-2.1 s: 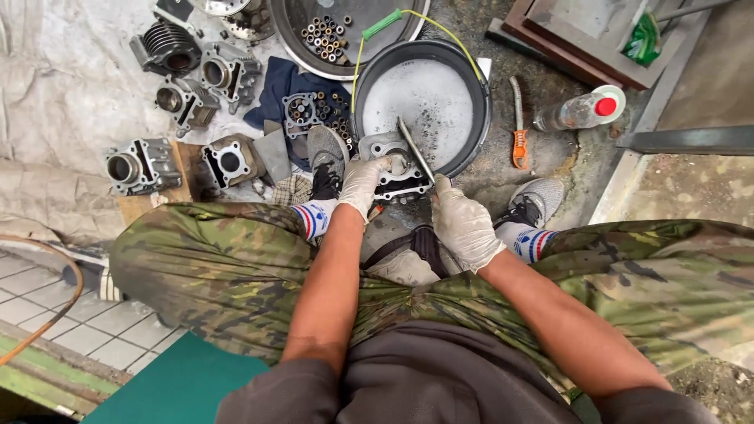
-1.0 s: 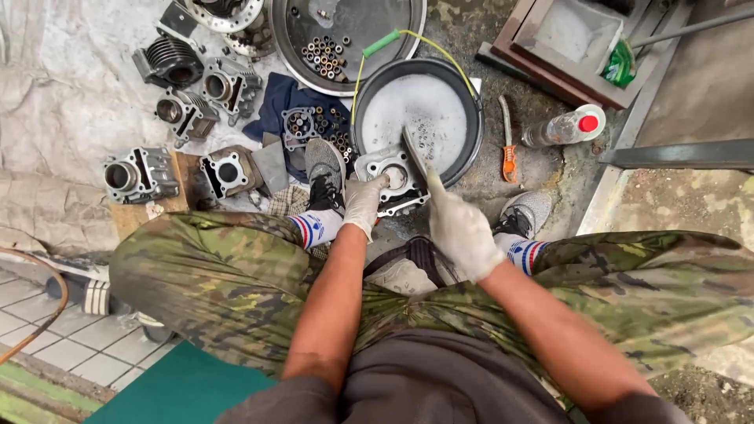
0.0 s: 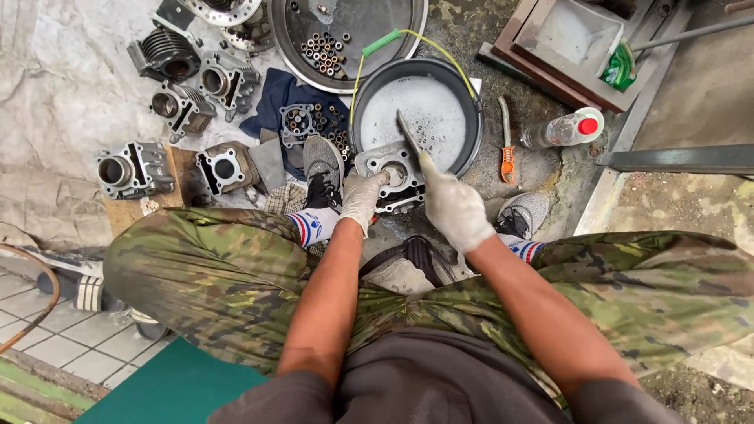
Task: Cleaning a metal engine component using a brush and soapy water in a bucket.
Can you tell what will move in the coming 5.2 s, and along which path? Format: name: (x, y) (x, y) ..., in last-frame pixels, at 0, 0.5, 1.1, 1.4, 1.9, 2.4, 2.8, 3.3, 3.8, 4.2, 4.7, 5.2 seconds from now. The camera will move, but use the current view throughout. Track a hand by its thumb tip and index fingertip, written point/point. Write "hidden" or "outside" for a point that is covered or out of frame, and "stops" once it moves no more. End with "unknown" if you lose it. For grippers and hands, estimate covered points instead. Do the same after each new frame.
silver finned engine cylinder block: (390, 178) (389, 174) (392, 177) (393, 174) (392, 177) (391, 173) (391, 164) (399, 165) (414, 147) (414, 128) (420, 133) (396, 157)
wire brush with orange handle: (417, 152) (407, 135) (423, 161) (434, 180) (421, 173) (419, 139) (436, 163) (428, 187) (496, 151) (556, 147) (537, 139) (481, 162)
left hand: (389, 175)/(369, 170) (392, 173)/(372, 169) (392, 174)/(371, 168) (392, 174)/(370, 170) (393, 176)/(372, 171) (393, 175)/(371, 174) (393, 166)/(364, 169) (397, 169)/(371, 169) (421, 149)/(388, 139) (415, 135)/(385, 107) (418, 134)/(394, 95) (396, 152)/(382, 139)
right hand: (437, 192)/(424, 155) (418, 177)/(412, 142) (430, 193)/(423, 155) (442, 216)/(433, 175) (434, 211)/(422, 168) (423, 183)/(417, 144) (443, 210)/(439, 169) (437, 230)/(431, 192) (493, 186)/(498, 157) (559, 187)/(566, 155) (540, 181)/(547, 146) (477, 181)/(480, 164)

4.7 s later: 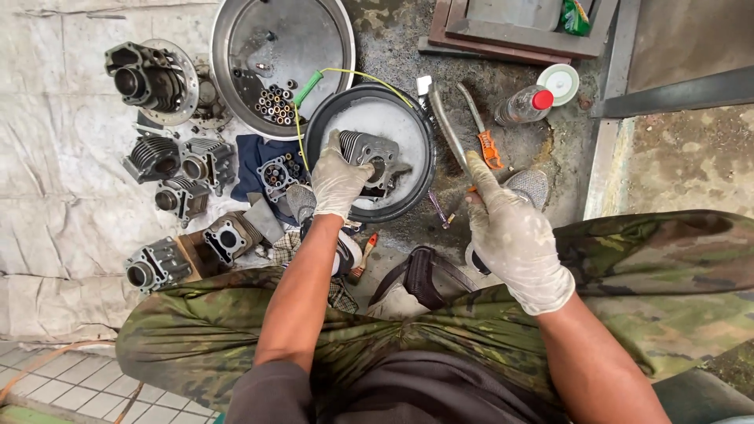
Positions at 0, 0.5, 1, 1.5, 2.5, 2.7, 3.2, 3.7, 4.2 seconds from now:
silver finned engine cylinder block: (372, 164) (366, 186) (375, 210) (384, 215) (385, 210) (386, 214) (372, 208) (380, 211) (382, 209)
wire brush with orange handle: (461, 157) (432, 180) (416, 191) (423, 184) (413, 192) (414, 225) (387, 223) (382, 187) (409, 229)
left hand: (368, 168)/(336, 137) (363, 183)/(349, 173) (372, 210)/(372, 175) (379, 220)/(381, 198) (375, 212)/(358, 205) (375, 212)/(358, 203) (366, 212)/(351, 203) (371, 211)/(349, 200) (373, 210)/(353, 200)
right hand: (476, 200)/(474, 159) (431, 202)/(434, 180) (412, 215)/(417, 189) (417, 203)/(429, 177) (423, 229)/(419, 196) (433, 257)/(420, 219) (421, 256)/(393, 224) (411, 226)/(391, 191) (438, 268)/(411, 227)

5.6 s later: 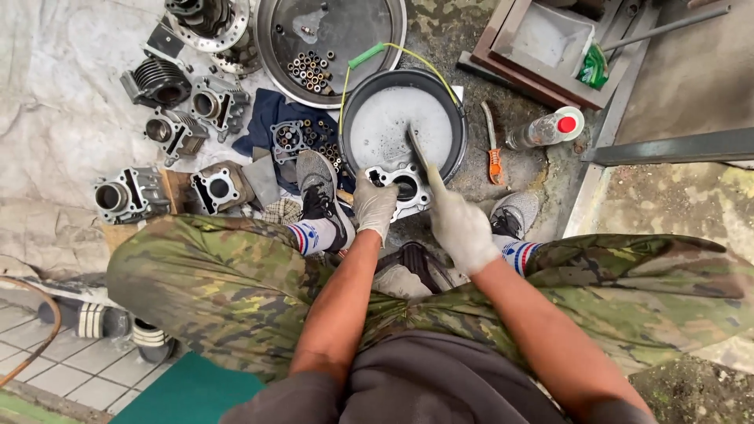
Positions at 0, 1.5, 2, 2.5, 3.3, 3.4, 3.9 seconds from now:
wire brush with orange handle: (425, 166) (427, 179) (434, 197) (428, 158) (449, 136) (462, 151) (439, 186)
right hand: (440, 214)/(430, 168) (446, 223)/(433, 177) (445, 241)/(436, 196) (440, 213)/(431, 165) (448, 175)/(445, 131) (454, 178)/(457, 146) (451, 215)/(444, 184)

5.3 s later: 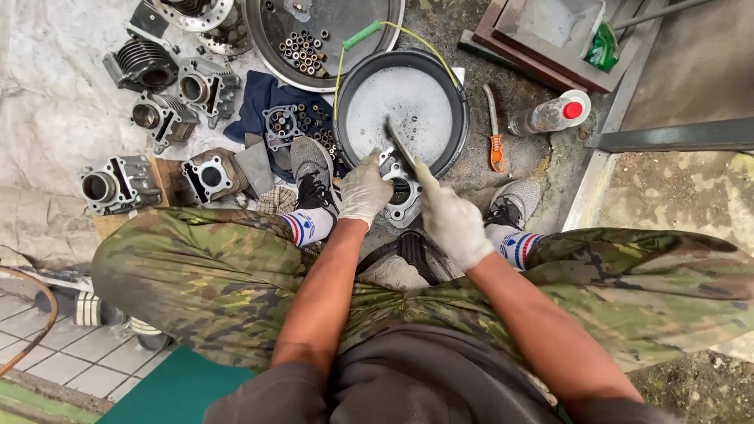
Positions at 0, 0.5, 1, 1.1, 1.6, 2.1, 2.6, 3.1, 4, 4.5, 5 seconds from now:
silver finned engine cylinder block: (397, 188) (399, 181) (401, 181) (401, 184) (401, 183) (406, 185) (404, 180) (404, 179) (411, 188) (399, 152) (394, 136)
wire brush with orange handle: (411, 163) (410, 153) (428, 186) (414, 161) (406, 156) (441, 202) (440, 157) (472, 151) (421, 176) (547, 110) (558, 99)
left hand: (388, 182)/(377, 152) (387, 178)/(374, 155) (392, 180)/(376, 154) (391, 179)/(376, 152) (390, 179)/(373, 155) (394, 180)/(379, 154) (396, 179)/(379, 153) (394, 176)/(375, 151) (400, 183)/(392, 163) (392, 159)/(375, 138) (401, 143)/(366, 108)
right hand: (429, 202)/(419, 164) (431, 200)/(419, 155) (444, 228)/(426, 180) (433, 209)/(421, 164) (428, 205)/(416, 163) (457, 246)/(445, 195) (449, 211)/(446, 167) (467, 195)/(471, 151) (439, 213)/(426, 171) (546, 144)/(552, 98) (566, 139)/(574, 90)

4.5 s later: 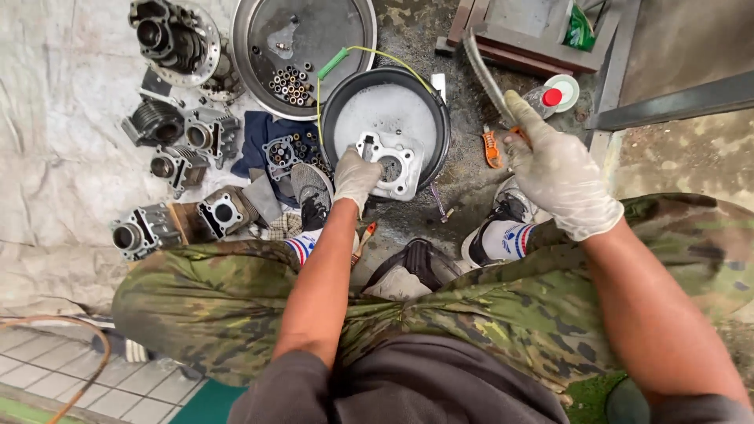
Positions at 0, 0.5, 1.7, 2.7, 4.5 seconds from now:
silver finned engine cylinder block: (388, 166) (384, 151) (372, 119) (367, 128) (385, 149)
wire brush with orange handle: (503, 108) (512, 96) (425, 71) (409, 69) (616, 219)
left hand: (380, 174)/(364, 156) (391, 157)/(354, 129) (366, 131)/(349, 130) (350, 133)/(350, 128) (401, 166)/(357, 138)
right hand: (508, 142)/(507, 96) (529, 133)/(525, 85) (393, 94)/(415, 90) (387, 121)/(402, 97) (564, 214)/(545, 245)

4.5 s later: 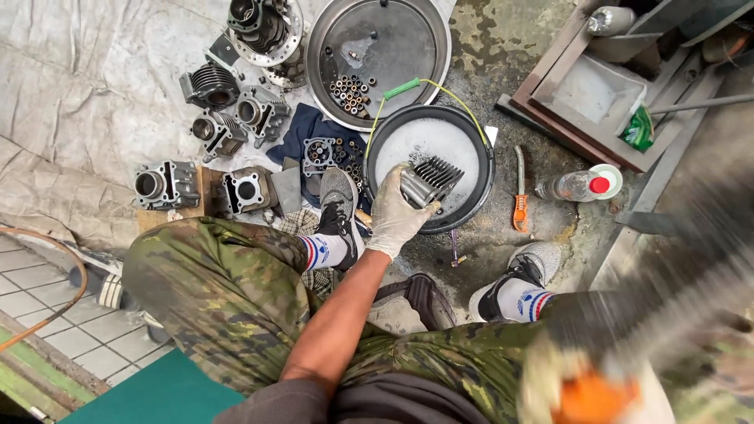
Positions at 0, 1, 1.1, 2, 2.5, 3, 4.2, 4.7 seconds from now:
silver finned engine cylinder block: (429, 183) (414, 184) (412, 178) (433, 188) (415, 178) (428, 190) (399, 219) (403, 216)
wire brush with orange handle: (654, 330) (330, 303) (428, 225) (497, 159) (459, 197) (501, 184) (457, 197) (464, 249)
left hand: (439, 204)/(406, 164) (417, 173)/(394, 166) (408, 169)/(393, 163) (404, 159)/(408, 159) (376, 170)/(405, 151) (376, 177)/(391, 163) (387, 202)/(382, 207) (388, 202)/(376, 210)
right hand: (602, 307)/(572, 330) (566, 285)/(574, 259) (550, 247)/(556, 224) (467, 174)/(478, 165) (446, 207)/(456, 190) (471, 199)/(478, 190) (442, 209)/(447, 205) (453, 268)/(458, 268)

